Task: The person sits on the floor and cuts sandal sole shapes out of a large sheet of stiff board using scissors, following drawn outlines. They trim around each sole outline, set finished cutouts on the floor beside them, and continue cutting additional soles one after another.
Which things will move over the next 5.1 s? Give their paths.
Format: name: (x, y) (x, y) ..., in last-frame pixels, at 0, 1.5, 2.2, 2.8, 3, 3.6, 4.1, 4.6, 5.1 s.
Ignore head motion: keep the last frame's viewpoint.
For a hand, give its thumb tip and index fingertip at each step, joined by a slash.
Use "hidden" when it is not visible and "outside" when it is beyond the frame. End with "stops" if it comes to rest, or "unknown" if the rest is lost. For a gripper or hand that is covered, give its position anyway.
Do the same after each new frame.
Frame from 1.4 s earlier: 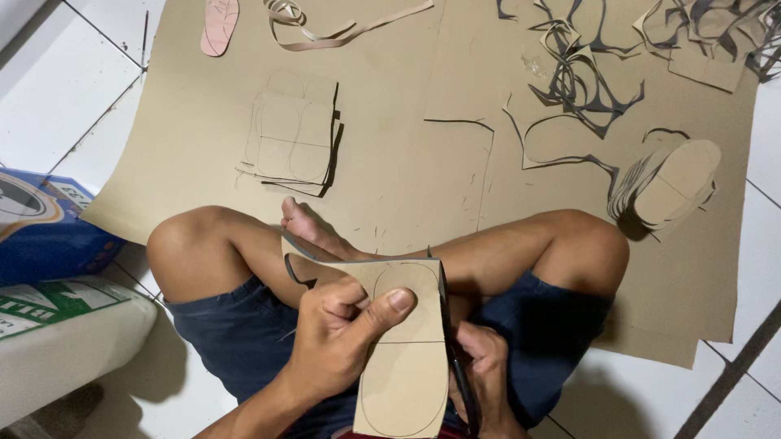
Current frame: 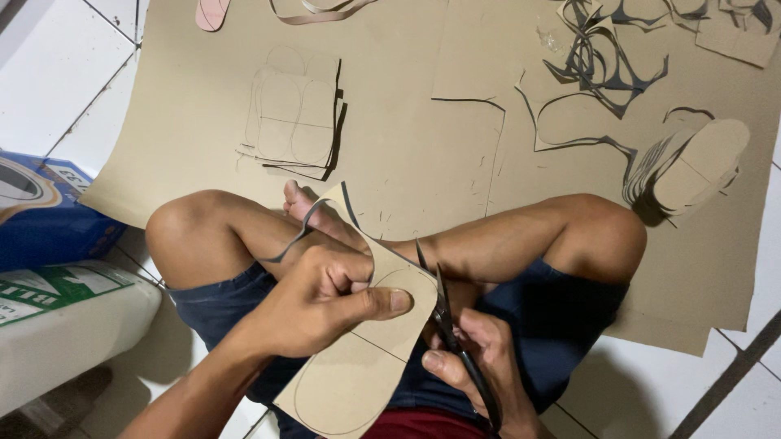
black scissors: (449, 329) (453, 315) (451, 317) (443, 318) (441, 321) (446, 333) (464, 359) (478, 379) (475, 375)
tan sole cutout: (366, 348) (356, 286) (358, 272) (353, 250) (354, 252) (371, 259) (392, 290) (412, 318) (418, 336)
thin curved offcut strip: (332, 199) (430, 160) (456, 181) (471, 206) (476, 215) (477, 220) (450, 244) (456, 243) (503, 267)
left hand: (398, 297)/(352, 314) (386, 281)/(318, 209) (390, 277)/(378, 252) (388, 276)/(380, 278) (382, 281)/(375, 279) (383, 266)/(387, 282) (402, 296)/(407, 318) (398, 298)/(412, 307) (408, 309)/(426, 320)
right hand: (428, 357)/(438, 345) (438, 349)/(432, 327) (445, 356)/(434, 332) (441, 370)/(417, 327) (438, 377)/(425, 336) (430, 369)/(435, 349) (425, 356)/(417, 328) (442, 348)/(434, 327) (446, 342)/(435, 328)

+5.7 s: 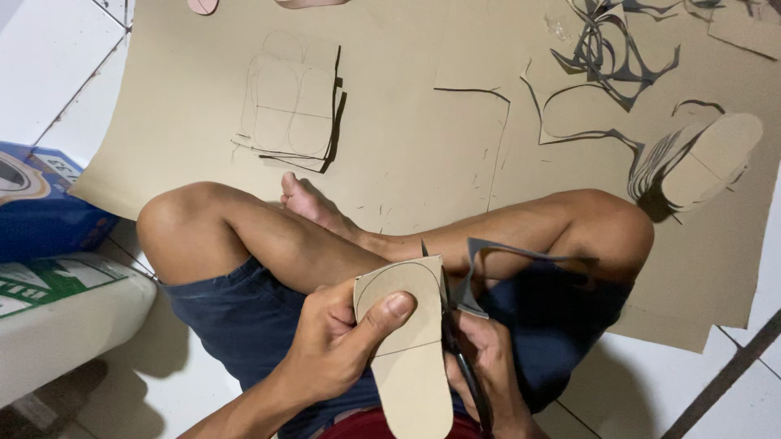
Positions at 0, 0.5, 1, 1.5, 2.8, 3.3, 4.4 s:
tan sole cutout: (406, 349) (387, 359) (361, 355) (342, 299) (339, 293) (344, 290) (358, 292)
thin curved offcut strip: (500, 248) (511, 257) (496, 258) (473, 249) (442, 252) stops
left hand: (401, 300)/(421, 298) (401, 307)/(419, 309) (390, 311)/(407, 315) (390, 283)/(375, 231) (379, 294)/(385, 266) (378, 312)/(384, 255) (378, 319)/(401, 273)
right hand: (432, 348)/(421, 325) (422, 358)/(411, 327) (427, 369)/(425, 350) (427, 363)/(420, 334) (440, 380)/(425, 347) (434, 382)/(426, 352) (435, 398)/(446, 371)

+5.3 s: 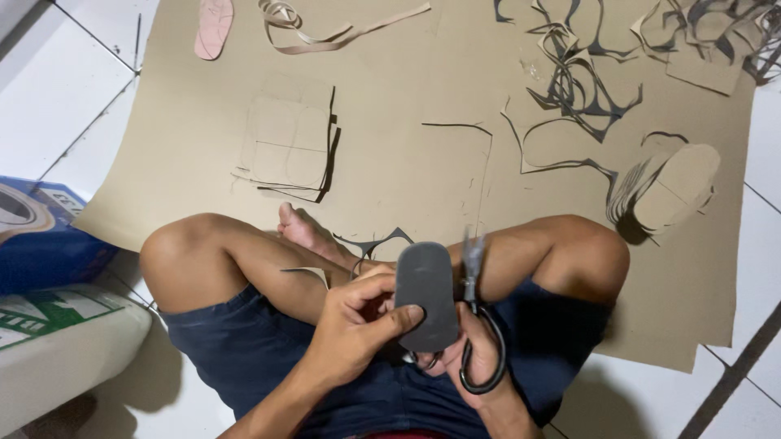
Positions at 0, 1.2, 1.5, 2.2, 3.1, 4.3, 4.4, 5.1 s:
black scissors: (473, 305) (463, 339) (495, 320) (626, 278) (599, 309) (460, 261) (440, 262) (447, 287)
tan sole cutout: (426, 296) (418, 327) (424, 313) (679, 187) stops
tan board piece with sole outline: (293, 146) (293, 146) (293, 146) (293, 146) (293, 146) (293, 146) (289, 144) (247, 126)
thin curved offcut strip: (381, 240) (381, 240) (381, 240) (381, 240) (491, 180) hidden hidden hidden
left hand: (414, 313)/(421, 292) (412, 297)/(424, 296) (416, 289)/(424, 289) (385, 290)/(412, 249) (503, 201)/(541, 188) (371, 167)/(367, 119) (316, 142)/(301, 131) (282, 146)/(279, 165)
right hand: (467, 305)/(433, 318) (443, 345)/(449, 333) (450, 346)/(454, 336) (593, 267)/(591, 268) (574, 308)/(575, 277) (434, 273)/(447, 260) (421, 275)/(436, 261) (447, 294)/(433, 310)

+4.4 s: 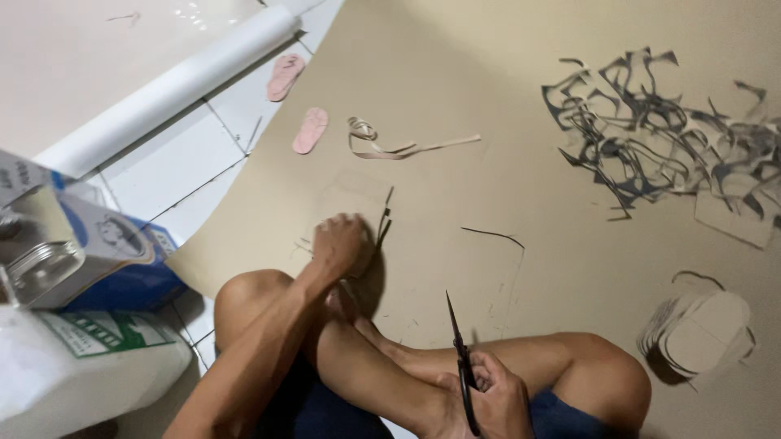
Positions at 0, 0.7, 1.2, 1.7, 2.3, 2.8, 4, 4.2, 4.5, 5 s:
black scissors: (463, 356) (466, 384) (443, 390) (446, 409) (457, 432) (458, 432) outside (460, 438) outside (459, 434)
tan board piece with sole outline: (348, 226) (321, 209) (375, 299) (384, 314) (394, 356) (398, 363) (403, 411) (404, 416) (408, 424) (396, 437)
left hand: (369, 227)/(359, 215) (343, 227)/(336, 242) (398, 328)/(413, 340) (405, 346)/(419, 359) (404, 378)/(404, 414) (407, 380)/(410, 414) (400, 363)/(412, 380) (402, 367)/(404, 394) (409, 375)/(412, 400) (412, 381)/(405, 408)
right hand: (442, 366)/(459, 354) (465, 392)/(450, 407) (430, 417)/(425, 378) outside/(430, 408) outside/(433, 416) outside/(436, 426) outside/(447, 418) outside/(444, 425) outside/(443, 428) outside/(437, 436)

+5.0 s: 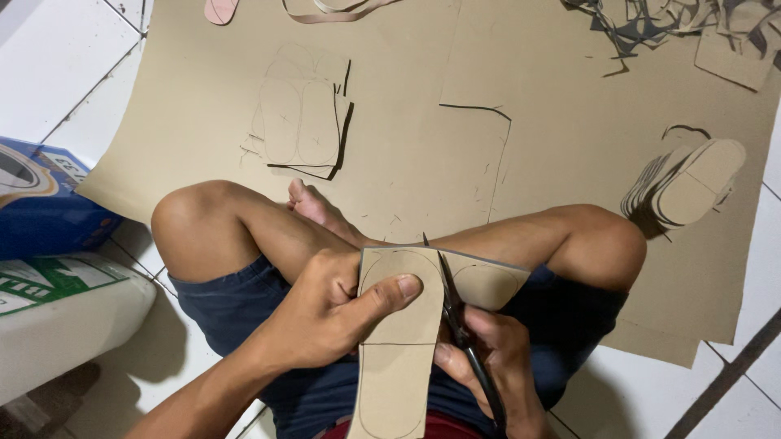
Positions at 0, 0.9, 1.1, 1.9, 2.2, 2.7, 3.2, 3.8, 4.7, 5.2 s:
black scissors: (455, 322) (454, 328) (461, 327) (460, 321) (459, 327) (455, 328) (450, 330) (453, 338) (459, 357) (473, 381)
tan board piece with sole outline: (398, 344) (367, 357) (362, 323) (359, 300) (356, 307) (351, 284) (353, 277) (374, 264) (394, 287) (414, 318)
left hand: (407, 284)/(401, 311) (405, 307)/(412, 313) (396, 255)/(407, 264) (399, 284)/(332, 223) (405, 297)/(409, 269) (390, 290)/(385, 241) (394, 295)/(336, 183) (368, 265)/(382, 248) (392, 279)/(410, 277) (409, 306)/(429, 312)
right hand: (433, 344)/(434, 326) (433, 366)/(441, 352) (439, 360)/(441, 340) (445, 362)/(437, 339) (449, 362)/(432, 324) (453, 371)/(445, 348) (447, 380)/(426, 337) (447, 386)/(437, 345) (423, 372)/(428, 350) (439, 364)/(439, 330)

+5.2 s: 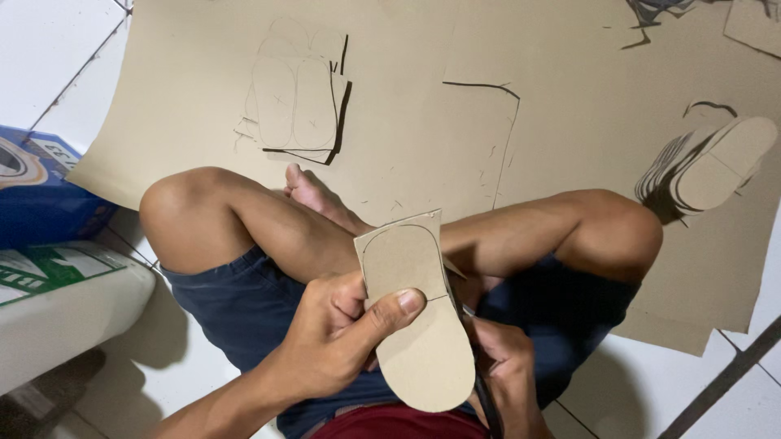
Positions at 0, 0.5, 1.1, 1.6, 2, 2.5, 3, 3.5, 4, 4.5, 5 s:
black scissors: (476, 372) (480, 369) (475, 342) (464, 341) (458, 335) (456, 333) (461, 324) (460, 319) (459, 322) (454, 325) (449, 328)
tan board piece with sole outline: (414, 311) (423, 332) (428, 342) (419, 357) (399, 361) (382, 358) (356, 318) (361, 315) (355, 307) (346, 287) (343, 275)
left hand: (408, 299)/(430, 304) (413, 293)/(428, 285) (416, 306)/(438, 298) (421, 316)/(441, 316) (415, 316)/(435, 320) (419, 314)/(390, 336) (409, 264)/(413, 260) (420, 302)/(411, 263) (407, 289)/(402, 257) (396, 289)/(401, 254) (395, 298)/(392, 257)
right hand: (441, 355)/(441, 320) (449, 337)/(442, 317) (444, 343)/(442, 321) (440, 352)/(432, 321) (438, 362)/(427, 321) (437, 368)/(435, 340) (434, 365)/(434, 336) (450, 362)/(430, 313) (455, 369)/(434, 325) (455, 371)/(436, 337) (450, 381)/(425, 339)

